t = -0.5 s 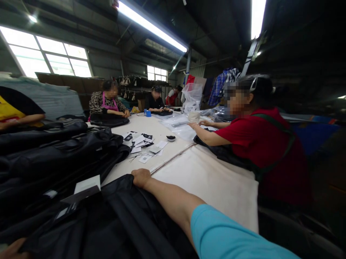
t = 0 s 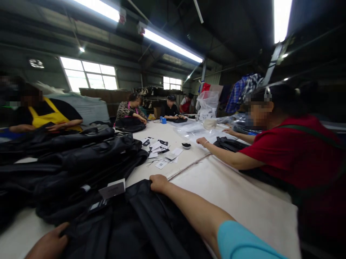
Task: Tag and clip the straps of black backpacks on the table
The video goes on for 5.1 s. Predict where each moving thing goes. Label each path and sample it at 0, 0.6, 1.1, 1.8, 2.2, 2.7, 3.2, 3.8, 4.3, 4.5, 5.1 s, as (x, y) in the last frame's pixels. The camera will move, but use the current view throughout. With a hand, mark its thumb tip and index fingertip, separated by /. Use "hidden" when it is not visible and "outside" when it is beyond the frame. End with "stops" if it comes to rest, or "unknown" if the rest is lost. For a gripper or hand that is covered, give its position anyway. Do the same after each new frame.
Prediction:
black backpack: (130, 230) outside outside outside outside outside outside hidden hidden hidden hidden
right hand: (150, 185)/(149, 183) (144, 179)/(149, 183) (146, 182)/(150, 183) outside outside unknown

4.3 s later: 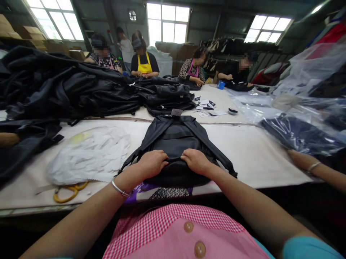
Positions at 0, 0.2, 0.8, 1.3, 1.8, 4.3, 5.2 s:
left hand: (168, 163)/(168, 162) (167, 157)/(167, 157) (155, 165)/(153, 156) (152, 162)/(152, 157) (153, 162)/(156, 158) unknown
right hand: (182, 156)/(183, 159) (182, 160)/(183, 157) (183, 160)/(183, 156) (169, 156)/(170, 153) (165, 154)/(165, 155) (208, 169)/(202, 164) (207, 168)/(197, 164)

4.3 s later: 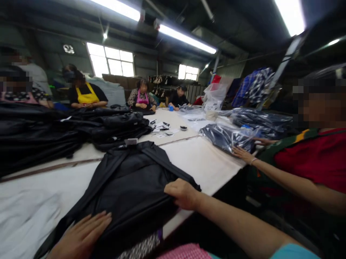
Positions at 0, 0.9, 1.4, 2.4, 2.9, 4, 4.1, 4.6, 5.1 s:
black backpack: (130, 194) (135, 186) (134, 186) (133, 184) (132, 184) (133, 181) (133, 181) (132, 182) (134, 179)
right hand: (173, 199)/(166, 196) (173, 197)/(163, 196) (174, 198)/(163, 193) (137, 241)/(118, 235) (134, 220)/(124, 221) (127, 212)/(136, 211) (127, 211)/(135, 212) (145, 217)/(137, 205) (155, 202)/(156, 203)

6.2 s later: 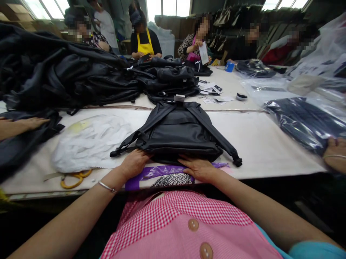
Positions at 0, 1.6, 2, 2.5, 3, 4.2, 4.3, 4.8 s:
left hand: (145, 159)/(156, 154) (155, 157)/(156, 160) (154, 165)/(156, 165) (167, 175)/(173, 163) (174, 180)/(179, 163) (160, 164)/(160, 158) (159, 163)/(158, 160) (159, 156)/(168, 152)
right hand: (184, 171)/(178, 160) (198, 166)/(192, 157) (201, 168)/(193, 159) (201, 171)/(193, 159) (186, 178)/(180, 163) (172, 156)/(173, 157) (171, 157)/(173, 159) (186, 156)/(183, 154)

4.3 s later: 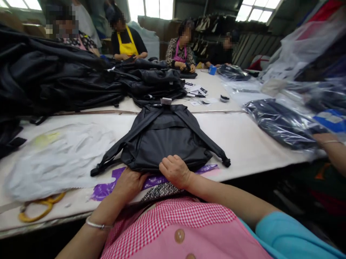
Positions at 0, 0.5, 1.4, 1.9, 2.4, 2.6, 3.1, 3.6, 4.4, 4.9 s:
left hand: (148, 174)/(148, 171) (148, 168)/(158, 162) (168, 178)/(181, 166) (178, 159)/(180, 150) (178, 167)/(184, 151) (178, 168)/(184, 152) (177, 167)/(183, 150) (178, 167)/(184, 149) (181, 165)/(185, 154) (204, 141)/(207, 138)
right hand: (162, 168)/(164, 169) (177, 165)/(174, 162) (186, 165)/(179, 147) (177, 167)/(174, 151) (165, 114)/(165, 105) (162, 125)/(165, 117) (157, 123)/(159, 115) (148, 136)/(146, 126) (181, 158)/(180, 144) (187, 167)/(185, 155)

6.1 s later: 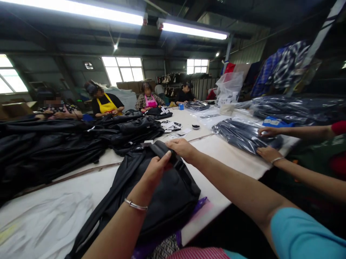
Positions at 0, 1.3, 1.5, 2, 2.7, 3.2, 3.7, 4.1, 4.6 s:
black backpack: (149, 193) (161, 189) (165, 189) (162, 191) (157, 183) (156, 185) (158, 183) stops
right hand: (167, 142)/(168, 149) (176, 169)/(179, 169) (179, 166)/(179, 167) (176, 172)/(179, 171) (176, 170)/(175, 168) (175, 170)/(174, 168) (177, 176)/(172, 170) (170, 185)/(169, 181) (170, 182)/(164, 181)

